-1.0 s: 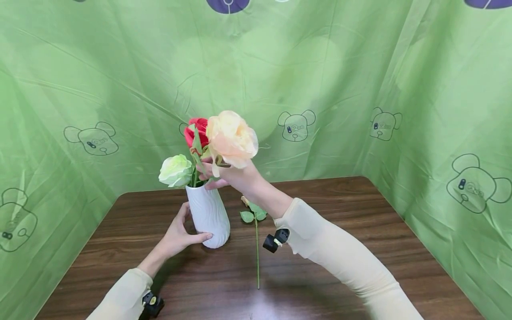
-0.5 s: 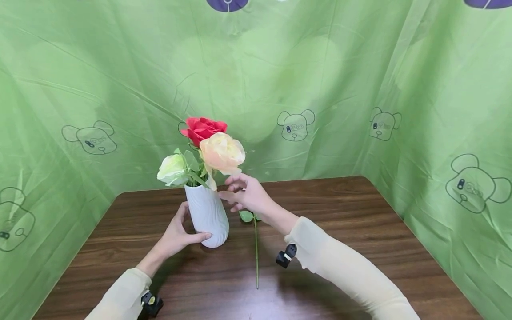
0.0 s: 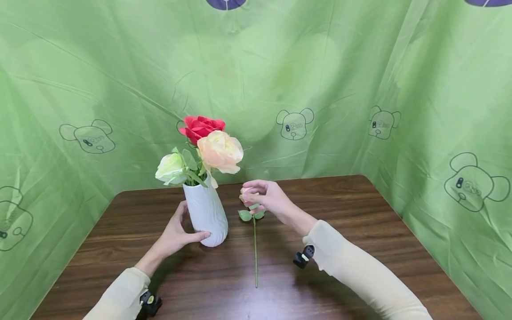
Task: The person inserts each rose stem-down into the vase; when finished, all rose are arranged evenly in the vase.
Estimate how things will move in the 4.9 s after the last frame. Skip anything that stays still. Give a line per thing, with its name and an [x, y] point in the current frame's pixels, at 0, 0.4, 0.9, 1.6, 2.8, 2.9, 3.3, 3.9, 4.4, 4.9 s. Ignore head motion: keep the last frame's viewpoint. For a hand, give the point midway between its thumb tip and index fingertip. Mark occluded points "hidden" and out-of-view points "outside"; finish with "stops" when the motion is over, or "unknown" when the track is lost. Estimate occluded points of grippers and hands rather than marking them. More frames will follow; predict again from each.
pale peach rose with leaves: [254, 216] [254, 216] [254, 216] [254, 216] [254, 215] [254, 215] [256, 215] [256, 216] [255, 223] [265, 205]
right hand: [241, 193] [251, 203] [258, 216] [258, 223] [251, 227] [252, 227] [253, 226] [252, 229] [253, 234] [263, 217]

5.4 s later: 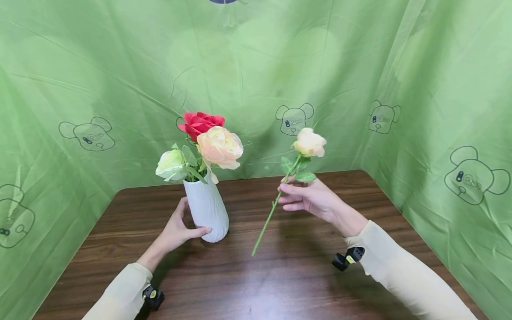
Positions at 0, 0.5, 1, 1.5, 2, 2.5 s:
pale peach rose with leaves: [291, 172] [312, 174] [311, 172] [305, 176] [296, 174] [287, 170]
right hand: [281, 188] [286, 180] [279, 174] [267, 177] [257, 175] [248, 173]

